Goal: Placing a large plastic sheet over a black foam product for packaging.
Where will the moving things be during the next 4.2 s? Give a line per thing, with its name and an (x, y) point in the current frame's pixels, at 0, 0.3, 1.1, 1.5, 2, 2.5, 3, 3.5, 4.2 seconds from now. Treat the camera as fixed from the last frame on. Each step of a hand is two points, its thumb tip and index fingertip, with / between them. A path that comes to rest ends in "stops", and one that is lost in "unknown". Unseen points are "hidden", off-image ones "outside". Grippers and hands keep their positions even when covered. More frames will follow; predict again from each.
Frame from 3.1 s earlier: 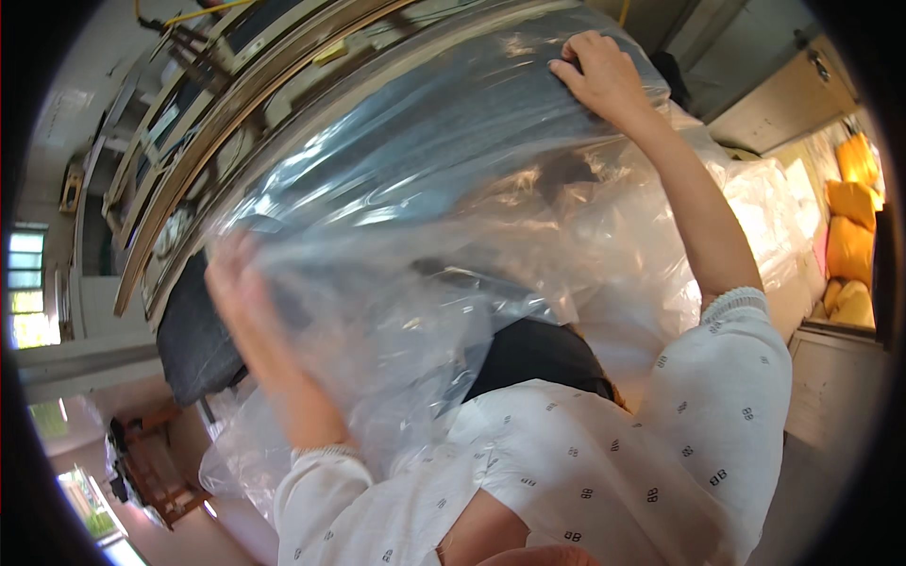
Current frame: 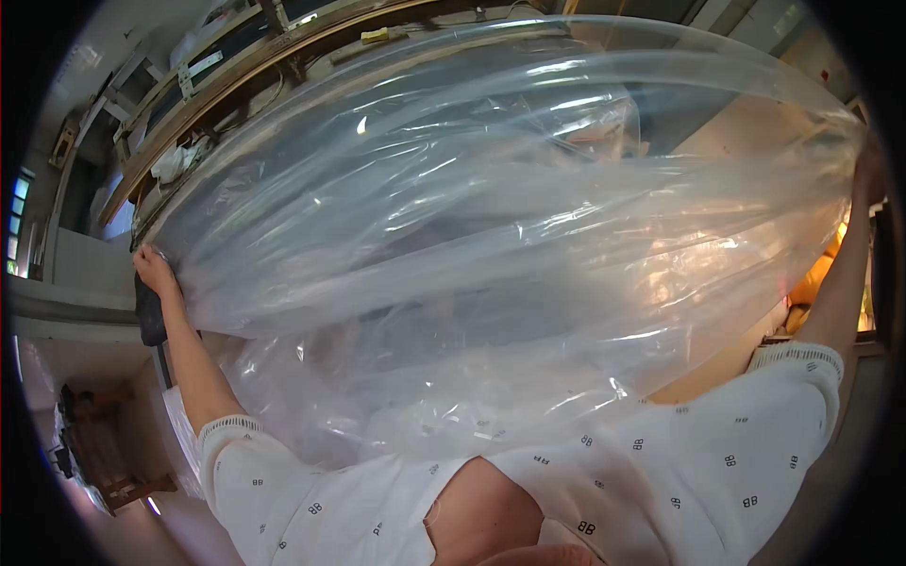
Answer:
large clear plastic sheet: (488, 241) (441, 244) (414, 231) (404, 253) (352, 244) (343, 236) (339, 236) (331, 241) (281, 276)
left hand: (126, 267)/(126, 268) (106, 316)/(105, 320) (99, 357)/(99, 360) (101, 448)/(100, 443) (100, 285)/(98, 286) (125, 240)/(126, 239) (116, 254)/(119, 257) (96, 284)/(104, 281) (102, 338)/(106, 333)

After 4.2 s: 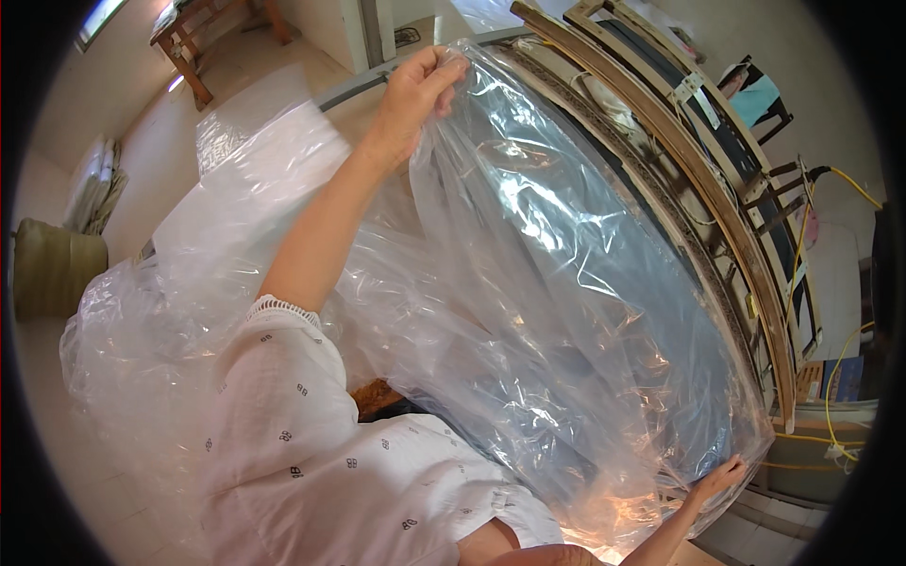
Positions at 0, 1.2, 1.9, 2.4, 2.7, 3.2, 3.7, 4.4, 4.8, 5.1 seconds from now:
large clear plastic sheet: (559, 304) (624, 433) (646, 444) (613, 428) (601, 421) (580, 419) (597, 376) (605, 355) stops
left hand: (459, 66)/(464, 72) (542, 85)/(549, 70) (681, 293)/(675, 289) (491, 261)/(488, 259) (496, 302)/(497, 300) (410, 322)/(416, 311) (590, 150)/(587, 146) (618, 135)/(599, 130) (612, 127)/(598, 126) (612, 140)/(596, 125)
right hand: (738, 456)/(735, 460) (688, 528)/(693, 516) (731, 473)/(730, 471) (699, 408)/(703, 402) (718, 351)/(718, 352) (700, 342)/(704, 336) (755, 364)/(755, 368) (750, 361)/(754, 375) (766, 378)/(756, 383) (758, 366)/(749, 378)

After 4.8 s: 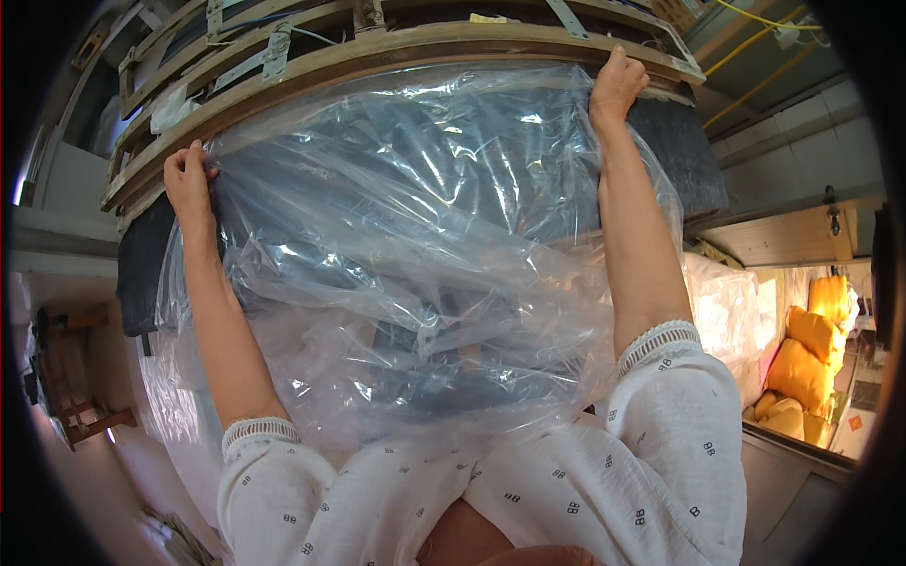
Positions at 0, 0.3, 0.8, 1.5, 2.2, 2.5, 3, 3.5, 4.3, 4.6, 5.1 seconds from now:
large clear plastic sheet: (418, 248) (417, 247) (536, 315) (562, 397) (404, 418) (371, 449) (499, 312) (466, 295) (372, 282) (373, 307) (418, 242)
left hand: (194, 141)/(194, 150) (202, 148)/(191, 154) (233, 138)/(217, 95) (656, 310)/(671, 281) (515, 366)/(524, 358) (135, 516)/(120, 503) (199, 204)/(203, 199) (114, 373)/(109, 370) (97, 266)/(100, 265) (111, 244)/(110, 247) (116, 244)/(120, 240)
right hand: (617, 49)/(616, 63) (590, 51)/(601, 68) (714, 208)/(684, 196) (680, 313)/(664, 302) (588, 323)/(567, 302) (646, 209)/(636, 207) (867, 281)/(872, 262) (707, 152)/(713, 139) (686, 143)/(671, 153) (471, 358)/(467, 331) (725, 336)/(711, 298)

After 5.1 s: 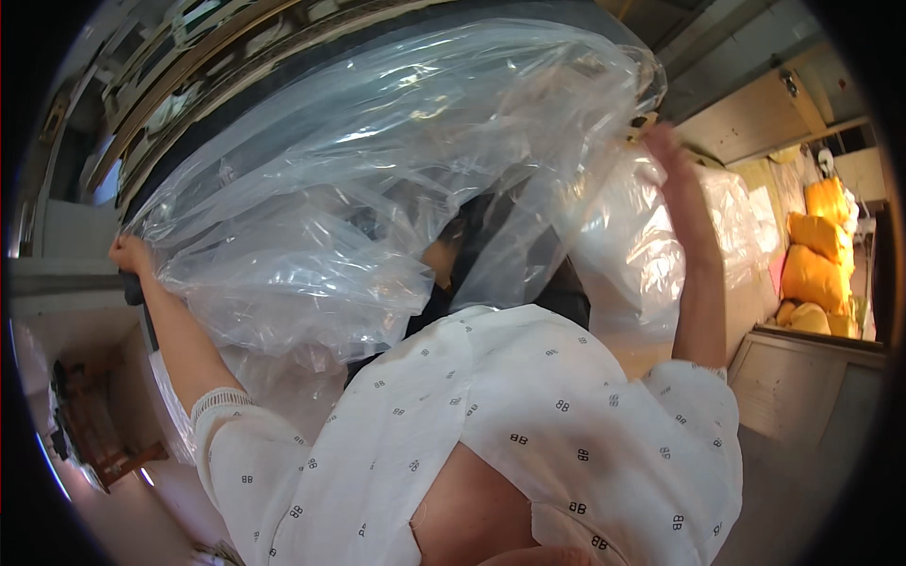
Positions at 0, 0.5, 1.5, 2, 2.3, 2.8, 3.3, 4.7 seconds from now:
large clear plastic sheet: (389, 184) (451, 157) (413, 185) (402, 189) (360, 157) (351, 170) (351, 164) (417, 157)
left hand: (118, 240)/(121, 238) (121, 225)/(118, 227) (104, 310)/(99, 314) (101, 401)/(98, 392) (84, 334)/(85, 325) (130, 193)/(133, 194) (131, 176)/(135, 180) (125, 190)/(127, 189)
right hand: (677, 143)/(656, 126) (782, 171)/(784, 165) (574, 24)/(571, 10) (534, 17)/(533, 11) outside outside outside (577, 40)/(596, 17)

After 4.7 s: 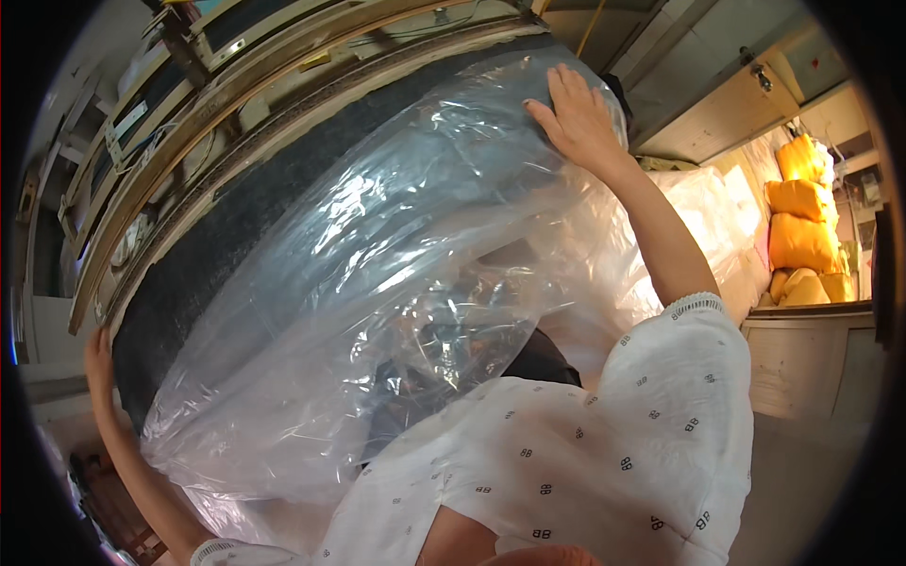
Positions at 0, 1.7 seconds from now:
large clear plastic sheet: (382, 276) (329, 267)
left hand: (102, 332)/(103, 327) (128, 265)/(130, 266)
right hand: (533, 108)/(550, 71) (477, 23)/(483, 25)

